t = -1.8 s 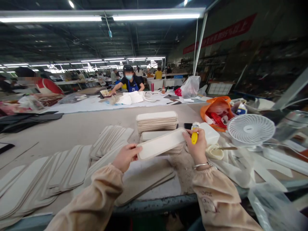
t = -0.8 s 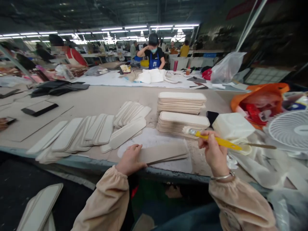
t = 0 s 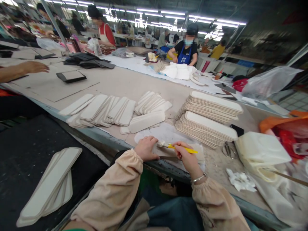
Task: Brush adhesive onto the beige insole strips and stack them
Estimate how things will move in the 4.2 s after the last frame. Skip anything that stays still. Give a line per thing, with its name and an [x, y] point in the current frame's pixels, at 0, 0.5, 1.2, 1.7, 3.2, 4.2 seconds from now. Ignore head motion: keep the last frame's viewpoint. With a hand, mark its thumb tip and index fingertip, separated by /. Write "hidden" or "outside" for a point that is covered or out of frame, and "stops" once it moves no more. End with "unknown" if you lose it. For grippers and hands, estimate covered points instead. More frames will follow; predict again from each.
yellow-handled glue brush: [179, 148] [199, 150] [176, 152] [211, 155] [176, 149] [182, 151]
right hand: [175, 146]/[172, 148] [195, 148]/[192, 150] [175, 152]/[171, 154] [206, 152]/[201, 154] [175, 149]/[171, 150] [181, 150]/[177, 151]

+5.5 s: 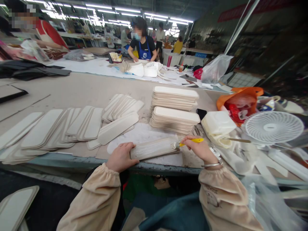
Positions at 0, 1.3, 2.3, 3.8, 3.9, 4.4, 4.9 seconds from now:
yellow-handled glue brush: [190, 142] [168, 147] [183, 139] [205, 132] [201, 132] [190, 139] [180, 141]
white insole top strip: [118, 128] [118, 128] [118, 128] [128, 125] [143, 132] [160, 145] [155, 146]
left hand: [137, 160]/[136, 147] [137, 162]/[135, 148] [136, 161]/[135, 147] [120, 131]/[122, 132] [131, 136]/[132, 138] [141, 152]/[141, 144] [133, 150]/[132, 142]
right hand: [185, 142]/[182, 144] [162, 148]/[159, 151] [178, 138]/[176, 141] [196, 131]/[198, 128] [192, 134]/[196, 130] [180, 139]/[186, 135] [173, 141]/[177, 137]

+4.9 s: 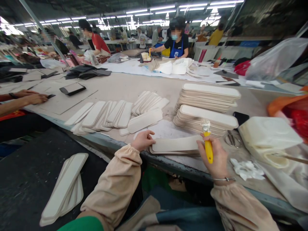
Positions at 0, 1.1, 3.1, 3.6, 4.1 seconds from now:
yellow-handled glue brush: [208, 144] [185, 152] hidden hidden [203, 171]
beige insole base strip: [177, 150] [175, 150] [185, 146] [180, 164] [170, 195]
white insole top strip: [177, 144] [174, 146] [184, 143] [179, 157] [170, 179]
left hand: [155, 143]/[155, 136] [156, 142]/[155, 140] [179, 146]/[173, 143] unknown
right hand: [199, 142]/[204, 139] [182, 150]/[182, 151] unknown

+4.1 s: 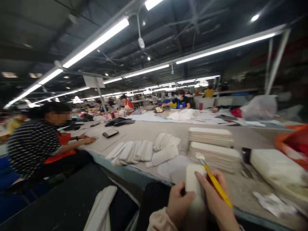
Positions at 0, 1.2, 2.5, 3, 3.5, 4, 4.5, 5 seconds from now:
yellow-handled glue brush: [215, 182] [232, 189] [235, 165] [250, 173] [250, 174] [250, 173] [253, 174] [260, 173]
beige insole base strip: [196, 196] [214, 204] [223, 186] [231, 196] [230, 198] [229, 193] [228, 199] [221, 186]
white insole top strip: [196, 194] [207, 200] [218, 188] [227, 198] [226, 200] [226, 195] [226, 202] [219, 188]
left hand: [202, 198]/[198, 196] [209, 196]/[205, 193] [232, 214]/[231, 220] [235, 223]/outside [234, 225]/outside [228, 218]/outside [228, 222]/outside [210, 195]/[207, 202]
right hand: [203, 180]/[213, 180] [217, 183]/[225, 185] [224, 160]/[232, 162] [233, 167]/[244, 170] [233, 169]/[244, 171] [233, 167]/[245, 170] [236, 168]/[245, 171] [242, 165]/[254, 168]

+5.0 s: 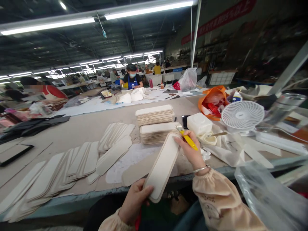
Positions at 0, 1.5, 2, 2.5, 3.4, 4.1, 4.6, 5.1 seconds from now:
yellow-handled glue brush: [188, 139] [188, 131] [231, 143] [231, 138] [225, 137] [187, 148] [157, 157] [139, 164]
beige insole base strip: [163, 167] [161, 127] hidden hidden hidden hidden hidden hidden
white insole top strip: [163, 167] [161, 126] stops
left hand: [155, 185]/[155, 189] [149, 135]/[148, 128] [145, 176]/[143, 159] [134, 180]/[129, 163] [131, 182]/[126, 169] [134, 185]/[129, 168] [136, 186]/[130, 168] [136, 186]/[131, 169]
right hand: [177, 138]/[184, 136] [181, 129]/[184, 128] [219, 133]/[218, 133] [226, 133]/[224, 141] [217, 131]/[218, 142] unknown

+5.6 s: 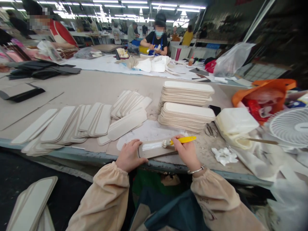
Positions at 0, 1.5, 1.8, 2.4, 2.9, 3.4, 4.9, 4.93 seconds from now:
yellow-handled glue brush: [180, 141] [180, 144] [197, 141] [176, 141] [170, 141] [197, 137] [204, 139] [206, 139]
right hand: [174, 138]/[173, 143] [173, 142]/[174, 148] [190, 139]/[189, 143] [169, 138]/[169, 142] [163, 139]/[164, 145] [190, 135]/[189, 140] [196, 137]/[194, 141] [197, 136]/[196, 140]

